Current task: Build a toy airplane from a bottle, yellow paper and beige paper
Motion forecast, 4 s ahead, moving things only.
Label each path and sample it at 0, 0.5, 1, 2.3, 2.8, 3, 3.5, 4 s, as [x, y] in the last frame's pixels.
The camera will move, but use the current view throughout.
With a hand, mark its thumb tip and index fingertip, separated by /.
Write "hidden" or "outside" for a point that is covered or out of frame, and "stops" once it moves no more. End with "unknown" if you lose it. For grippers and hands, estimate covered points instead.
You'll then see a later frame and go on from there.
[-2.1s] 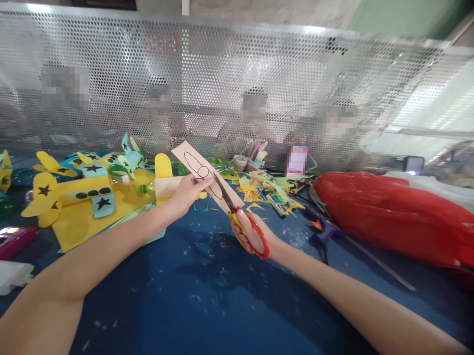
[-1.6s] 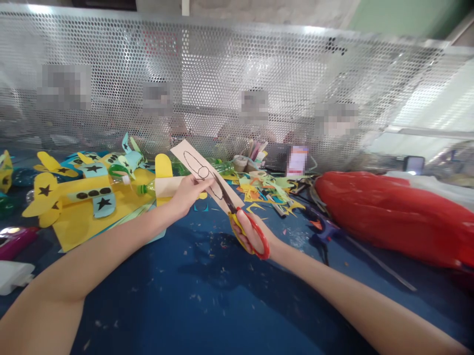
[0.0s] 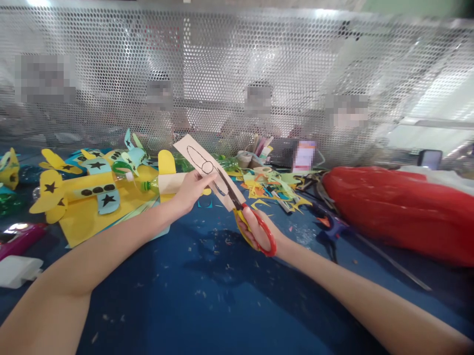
beige paper with propeller outline: [208, 169] [208, 165] [214, 169] [216, 171] stops

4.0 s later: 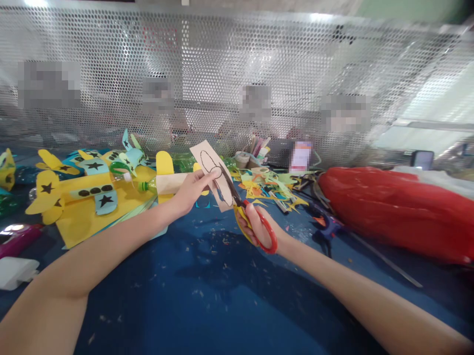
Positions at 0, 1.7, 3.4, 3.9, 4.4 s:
left hand: [221, 172]/[220, 180] [229, 179]/[226, 191] [228, 183]/[226, 182] stops

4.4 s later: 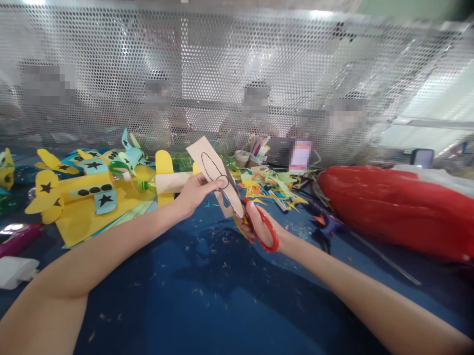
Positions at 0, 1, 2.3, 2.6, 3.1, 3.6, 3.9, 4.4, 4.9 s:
left hand: [228, 182]/[227, 181] [227, 181]/[225, 180] [224, 180]/[222, 186] [227, 184]/[226, 189] [226, 184]/[226, 188] [226, 184]/[226, 188] [226, 185]/[226, 189] [225, 186]/[223, 190] [223, 187]/[221, 192]

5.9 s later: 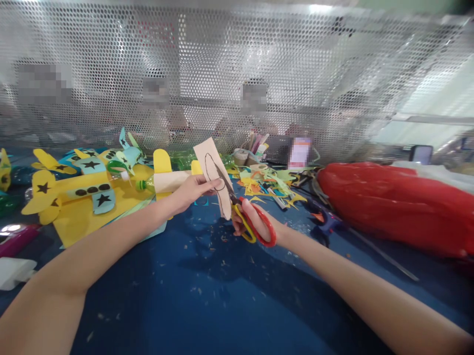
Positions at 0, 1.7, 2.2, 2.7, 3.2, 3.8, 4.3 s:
left hand: [224, 182]/[222, 186] [221, 176]/[219, 180] [222, 175]/[221, 177] [220, 176]/[219, 179] [221, 177]/[220, 178] [220, 177]/[219, 179] [211, 175]/[209, 187]

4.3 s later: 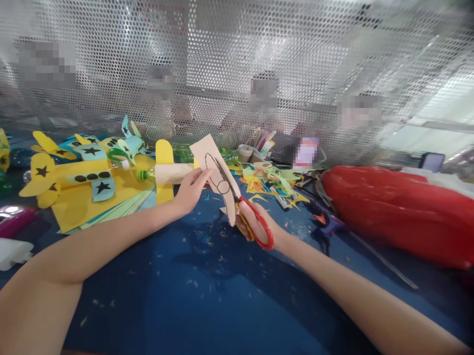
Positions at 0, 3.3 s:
beige paper with propeller outline: [219, 179] [227, 149]
scissors with red and yellow handles: [243, 207] [250, 175]
left hand: [214, 168]/[211, 181] [228, 137]/[229, 141]
right hand: [234, 200]/[242, 223] [245, 164]/[242, 202]

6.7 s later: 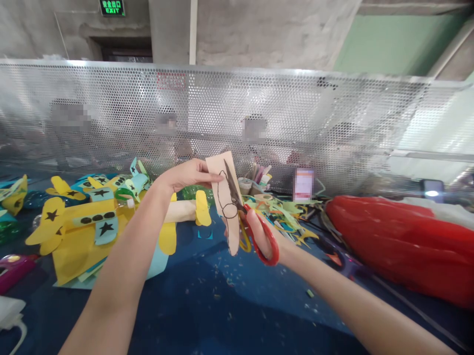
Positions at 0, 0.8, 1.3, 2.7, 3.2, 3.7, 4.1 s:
beige paper with propeller outline: [227, 200] [227, 204] [224, 205] [221, 205] [220, 204] [211, 195] [215, 192]
right hand: [243, 206]/[233, 233] [245, 210]/[244, 239] [244, 208]/[247, 232] [243, 206]/[244, 232] [244, 206]/[247, 232] [244, 205]/[247, 231] [254, 204]/[249, 232]

